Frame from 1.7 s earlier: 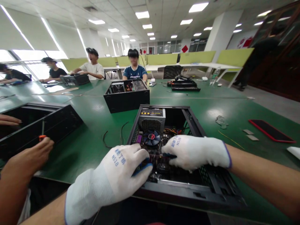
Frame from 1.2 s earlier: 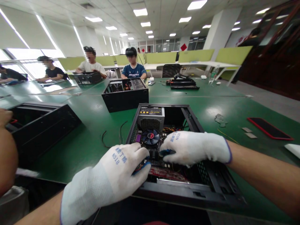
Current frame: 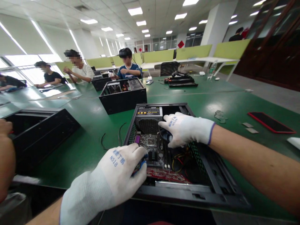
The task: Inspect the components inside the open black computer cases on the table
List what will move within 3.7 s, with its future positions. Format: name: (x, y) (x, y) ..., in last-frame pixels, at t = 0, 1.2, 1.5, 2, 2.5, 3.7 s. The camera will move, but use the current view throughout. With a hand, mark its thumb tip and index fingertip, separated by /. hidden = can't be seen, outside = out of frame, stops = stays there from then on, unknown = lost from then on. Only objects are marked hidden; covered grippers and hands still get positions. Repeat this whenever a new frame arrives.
round CPU cooler with blue fan: (166, 133) (180, 127) stops
left hand: (144, 162)/(145, 159) (152, 146)/(156, 137) stops
right hand: (169, 145)/(161, 127) (174, 138)/(171, 121) stops

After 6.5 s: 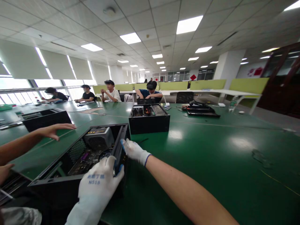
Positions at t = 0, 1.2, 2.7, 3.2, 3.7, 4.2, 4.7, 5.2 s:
black computer case with dark motherboard: (87, 159) (100, 149) stops
black computer case with colorful motherboard: (150, 119) (150, 118) (194, 173) (207, 209) (204, 206) stops
black CPU fan with square heatsink: hidden hidden (191, 171) (191, 171) (191, 171) (180, 169) (186, 162) (185, 164)
left hand: (121, 166)/(114, 166) (145, 162)/(141, 161) (147, 221)/(140, 203) outside unknown
right hand: (122, 145)/(121, 142) (149, 122)/(151, 116) (214, 223)/(222, 211) outside outside/(231, 205) (185, 185)/(182, 167) (187, 170)/(187, 157) (188, 176)/(184, 160)

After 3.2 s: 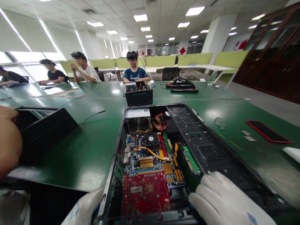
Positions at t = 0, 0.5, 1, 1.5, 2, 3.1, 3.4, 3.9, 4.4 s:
black CPU fan with square heatsink: (152, 140) (152, 140) (151, 140) (154, 134) (153, 136) (157, 111) (155, 113) (155, 114) (155, 116)
right hand: (196, 202)/(197, 206) (177, 175)/(179, 161) (154, 152)/(154, 138) (154, 140)/(158, 129) (154, 145)/(155, 132) (155, 113)/(162, 108) (155, 115)/(161, 110) (154, 118)/(160, 111) (154, 121)/(159, 114)

